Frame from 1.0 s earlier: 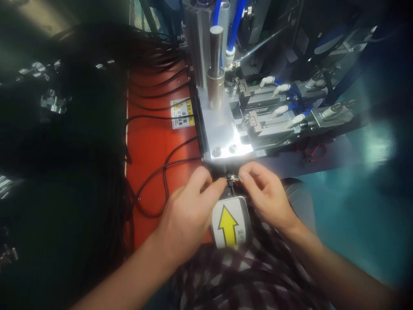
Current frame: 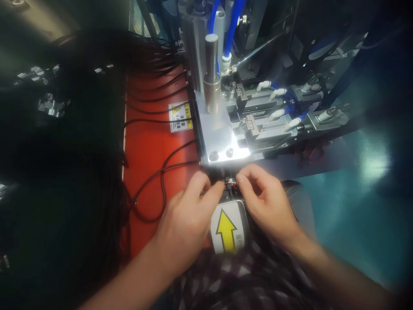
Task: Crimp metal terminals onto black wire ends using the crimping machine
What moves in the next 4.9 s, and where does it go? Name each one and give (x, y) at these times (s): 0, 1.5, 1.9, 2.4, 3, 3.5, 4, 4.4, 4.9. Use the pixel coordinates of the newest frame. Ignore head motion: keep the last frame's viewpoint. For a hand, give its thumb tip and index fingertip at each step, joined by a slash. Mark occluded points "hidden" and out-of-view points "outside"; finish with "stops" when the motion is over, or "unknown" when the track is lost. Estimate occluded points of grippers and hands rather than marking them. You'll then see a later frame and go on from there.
right hand: (239, 176)/(242, 188) (241, 176)/(241, 189) (239, 179)/(241, 186) (238, 178)/(240, 186) (240, 176)/(239, 185) (238, 185)/(240, 193) (241, 183)/(242, 190) (240, 183)/(241, 189) (236, 189)/(239, 198)

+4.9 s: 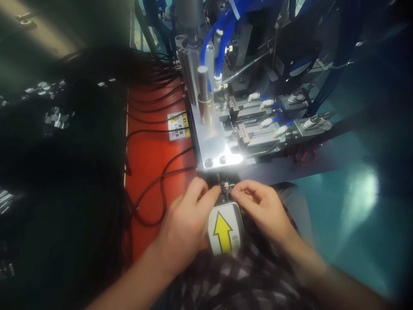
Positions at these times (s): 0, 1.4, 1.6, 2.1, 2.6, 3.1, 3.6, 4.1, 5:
black cable with stripped end: (224, 188) (223, 187) (224, 186) (223, 186) (212, 191) stops
left hand: (210, 204)/(220, 190) (209, 200)/(219, 190) (209, 199)/(219, 190) (209, 197)/(220, 188) (194, 200)/(201, 198) (186, 199)/(198, 193) stops
right hand: (231, 192)/(234, 201) (233, 181)/(233, 186) (228, 180)/(233, 191) (231, 179)/(236, 193) stops

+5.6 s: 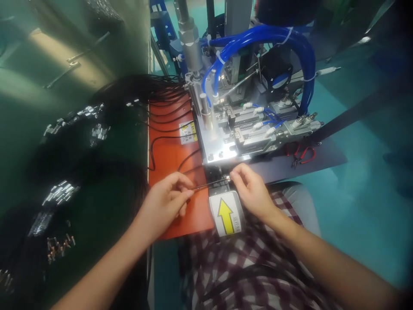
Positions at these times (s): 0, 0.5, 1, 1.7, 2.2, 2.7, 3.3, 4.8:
black cable with stripped end: (205, 186) (204, 185) (206, 184) (205, 185) (198, 173) (192, 169) (191, 169) (174, 173)
left hand: (192, 190)/(193, 190) (185, 190)/(191, 187) (184, 197)/(198, 185) (186, 200)/(197, 185) (186, 187)/(196, 173) (178, 179)/(189, 160) (178, 178)/(187, 154) (176, 176)/(187, 155)
right hand: (233, 173)/(235, 181) (232, 172)/(235, 181) (232, 172)/(236, 181) (251, 188)/(250, 185) (264, 215)/(263, 217) (251, 245)/(255, 250) (205, 288)/(207, 295) outside/(211, 289)

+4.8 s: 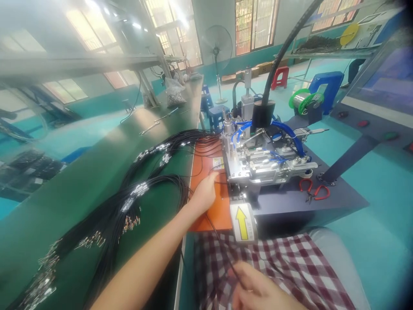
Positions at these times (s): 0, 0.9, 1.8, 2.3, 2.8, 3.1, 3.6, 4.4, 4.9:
black cable with stripped end: (223, 245) (240, 237) (247, 202) (242, 197) stops
left hand: (211, 186)/(219, 174) (237, 243)/(233, 253) (246, 205)/(244, 212) (242, 200)/(242, 204) (242, 203)/(239, 203) (238, 201)/(240, 208) (240, 199)/(238, 205) (239, 198)/(239, 201) (239, 199)/(237, 208)
right hand: (232, 294)/(227, 279) (258, 236)/(254, 241) (257, 198)/(254, 198) (246, 197)/(247, 204) (246, 201)/(247, 207) (251, 195)/(248, 199) (241, 199)/(242, 202) (244, 204)/(244, 210) (241, 200)/(243, 205)

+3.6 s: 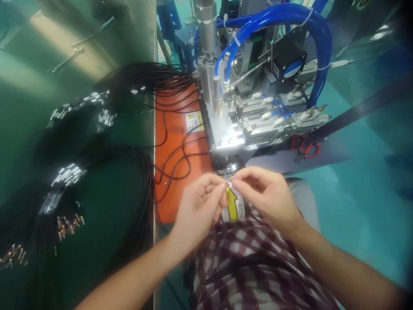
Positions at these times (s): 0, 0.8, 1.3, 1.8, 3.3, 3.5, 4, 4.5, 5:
black cable with stripped end: (226, 181) (229, 184) (229, 184) (234, 192) (227, 184) (228, 182) (233, 184) stops
left hand: (230, 183)/(227, 192) (230, 185)/(228, 186) (229, 185)/(226, 196) (235, 192)/(229, 205) (225, 183)/(223, 192) (225, 182)/(223, 192) (233, 182)/(229, 192) stops
right hand: (231, 182)/(233, 186) (236, 190)/(237, 200) (232, 187)/(234, 190) (233, 186)/(235, 192) (237, 185)/(231, 190) (235, 179)/(235, 184) (237, 183)/(238, 189) (234, 182)/(235, 190) (239, 177)/(240, 193)

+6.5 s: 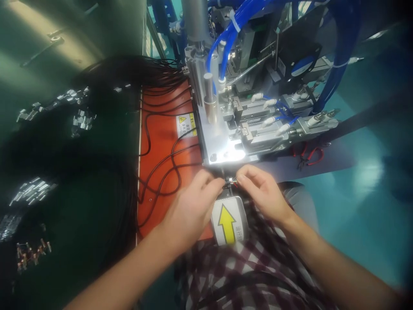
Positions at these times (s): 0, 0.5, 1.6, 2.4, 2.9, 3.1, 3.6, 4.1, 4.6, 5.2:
left hand: (215, 191)/(223, 188) (208, 190)/(220, 185) (210, 191)/(217, 182) (211, 191)/(218, 183) (214, 195)/(223, 182) stops
right hand: (238, 175)/(244, 187) (237, 175)/(242, 187) (237, 177)/(240, 189) (235, 178)/(240, 189) (234, 175)/(240, 187) (234, 175)/(240, 187) (236, 179)/(239, 188) (237, 180)/(239, 186) (237, 183)/(240, 189) (235, 188)/(236, 195)

